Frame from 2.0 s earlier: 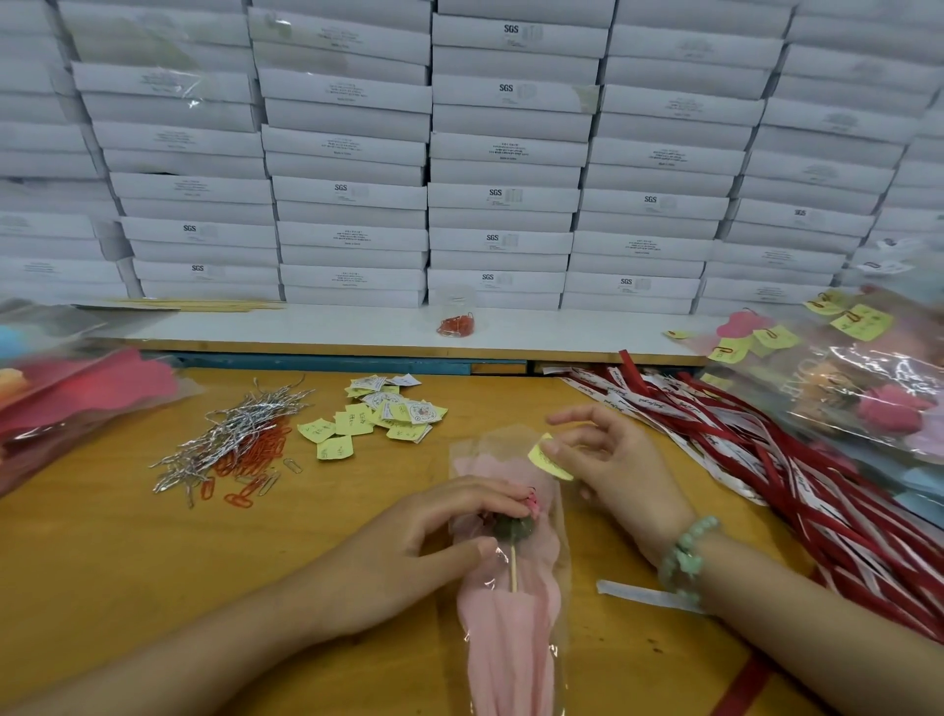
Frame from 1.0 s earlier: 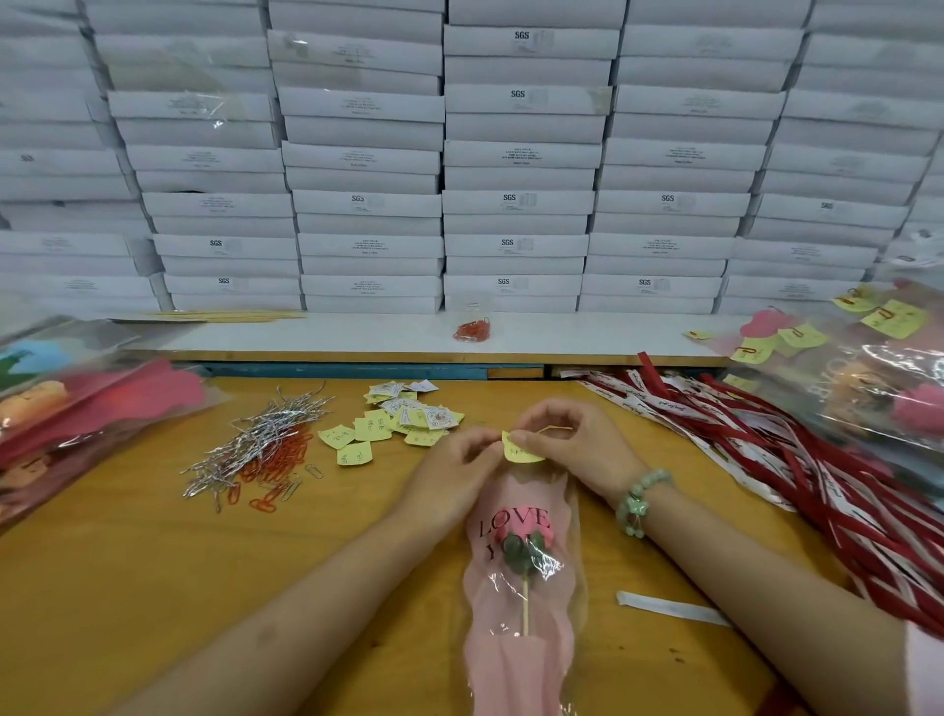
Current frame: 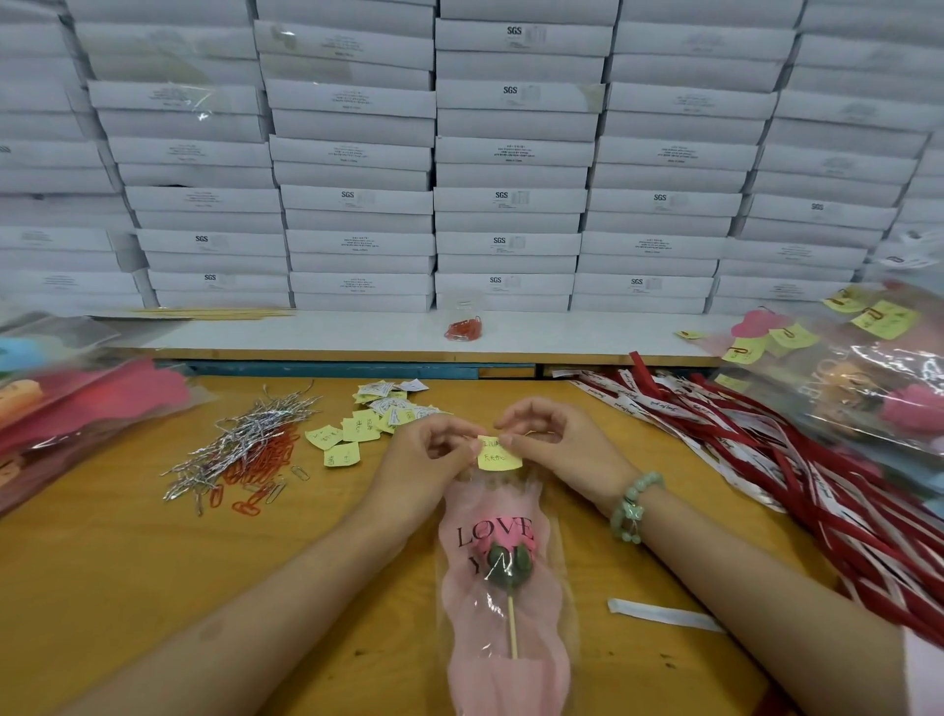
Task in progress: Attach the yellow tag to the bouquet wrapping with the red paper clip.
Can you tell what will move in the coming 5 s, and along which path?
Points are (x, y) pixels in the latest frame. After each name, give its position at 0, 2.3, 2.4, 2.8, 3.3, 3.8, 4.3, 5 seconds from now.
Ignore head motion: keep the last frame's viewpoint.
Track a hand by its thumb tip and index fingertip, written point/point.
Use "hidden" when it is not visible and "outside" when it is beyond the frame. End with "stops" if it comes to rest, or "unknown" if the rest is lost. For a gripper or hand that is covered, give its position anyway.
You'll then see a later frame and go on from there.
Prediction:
pink rose bouquet in clear wrapping: (509, 593) (525, 530) (530, 535) (529, 542) (526, 596) (525, 611) stops
yellow paper tag: (499, 455) (501, 469) (501, 470) (498, 468) (500, 469) stops
red paper clip: hidden hidden hidden hidden (351, 368) (527, 420) (528, 416) (511, 430)
left hand: (481, 441)/(488, 433) (478, 453)/(496, 446) (478, 454)/(498, 449) (478, 450)/(498, 445) (485, 457)/(494, 450) (496, 452)/(504, 452) stops

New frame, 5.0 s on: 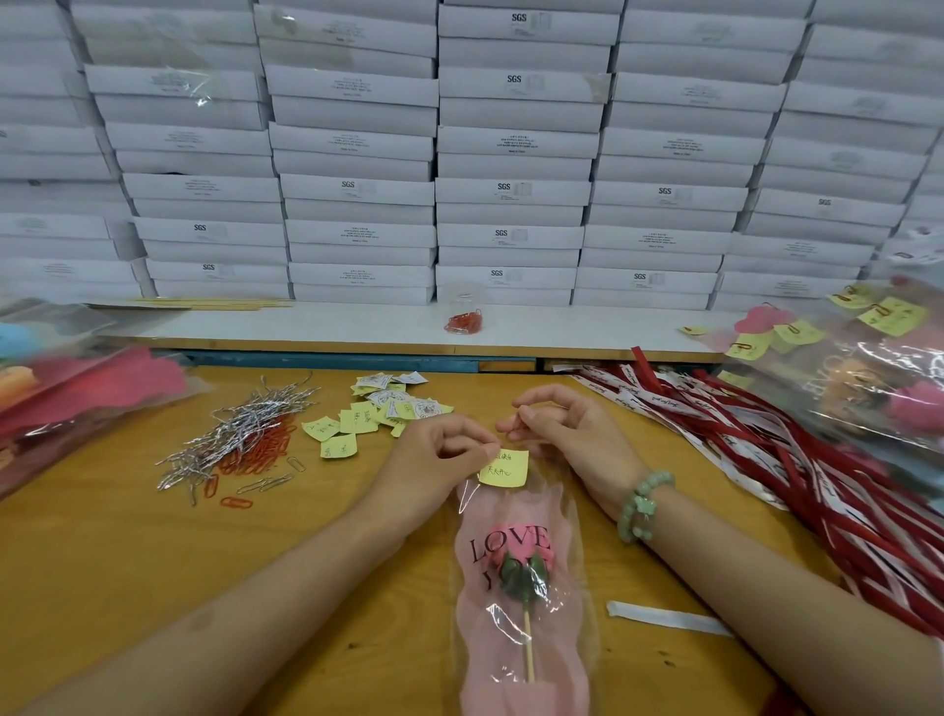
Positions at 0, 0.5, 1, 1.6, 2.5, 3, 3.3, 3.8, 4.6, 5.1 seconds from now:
red paper clip: (510, 424) (508, 440) (504, 441) (504, 440) (521, 411) (504, 431) (504, 440) stops
right hand: (519, 410)/(512, 406) (507, 425)/(506, 424) (503, 428)/(501, 430) (505, 426)/(496, 425) (525, 407)/(519, 396) (511, 425)/(497, 417) (503, 429)/(504, 422) (499, 429)/(498, 428) (502, 427)/(500, 426) (502, 424)/(496, 415)

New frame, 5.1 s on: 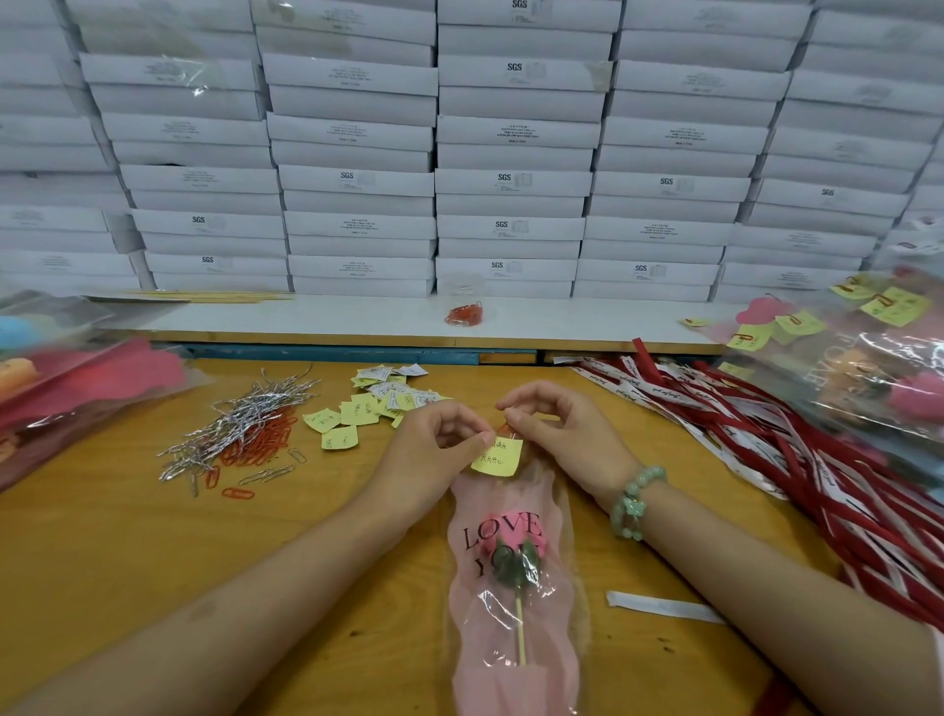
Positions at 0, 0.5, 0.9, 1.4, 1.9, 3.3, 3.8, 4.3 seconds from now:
pink rose bouquet in clear wrapping: (518, 593) (517, 593) (512, 593) (515, 591) (515, 591) (513, 587) (512, 577) (504, 569)
yellow paper tag: (497, 456) (497, 459) (495, 459) (497, 454) (496, 454) (494, 452) (488, 442) (485, 438)
red paper clip: (507, 430) (504, 433) (499, 437) (500, 432) (499, 435) (497, 433) (491, 430) (488, 427)
left hand: (494, 434)/(495, 434) (494, 437)/(495, 434) (493, 435)/(494, 434) (492, 432)/(495, 431) (495, 436)/(494, 431) (489, 440)/(488, 431) (481, 430)/(482, 422) (476, 424)/(491, 411)
right hand: (503, 415)/(497, 406) (500, 417)/(494, 423) (496, 420)/(492, 427) (499, 420)/(492, 421) (498, 420)/(501, 421) (507, 420)/(497, 422) (504, 414)/(497, 410) (498, 422)/(502, 427)

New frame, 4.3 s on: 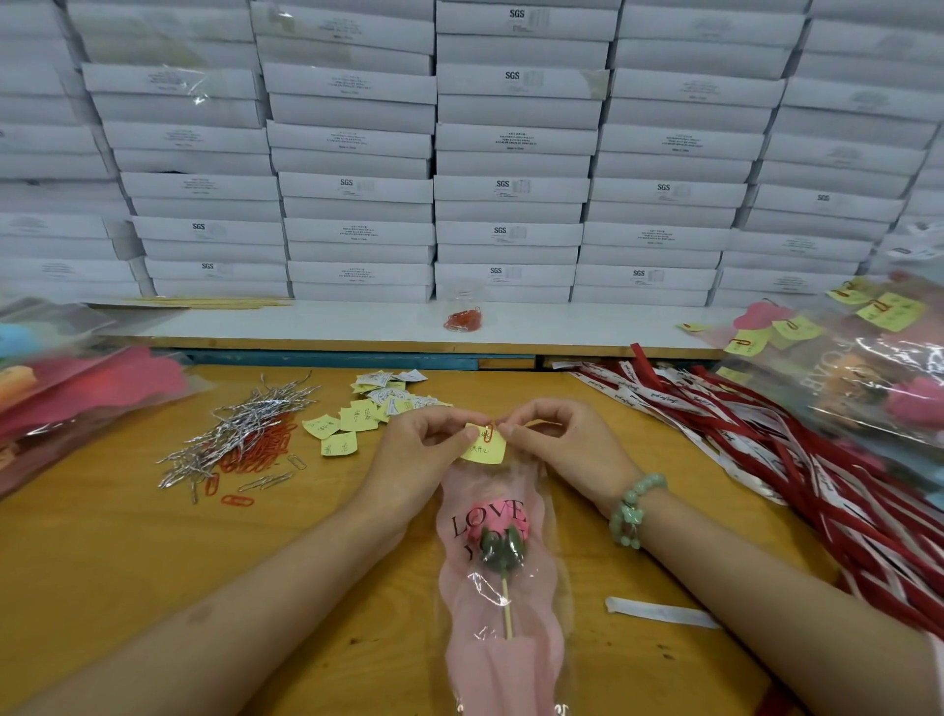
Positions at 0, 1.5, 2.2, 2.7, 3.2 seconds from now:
pink rose bouquet in clear wrapping: (503, 576) (491, 579) (494, 578) (497, 571) (493, 534)
yellow paper tag: (484, 444) (484, 451) (488, 450) (486, 441) (466, 388)
red paper clip: (487, 433) (485, 441) (487, 441) (485, 433) (465, 380)
left hand: (475, 430)/(489, 417) (482, 435)/(488, 428) (484, 432)/(493, 421) (480, 441)/(482, 416) (460, 388)/(452, 367)
right hand: (496, 428)/(501, 433) (493, 434)/(496, 439) (497, 431)/(499, 436) (506, 411)/(500, 413) (499, 600)/(484, 581)

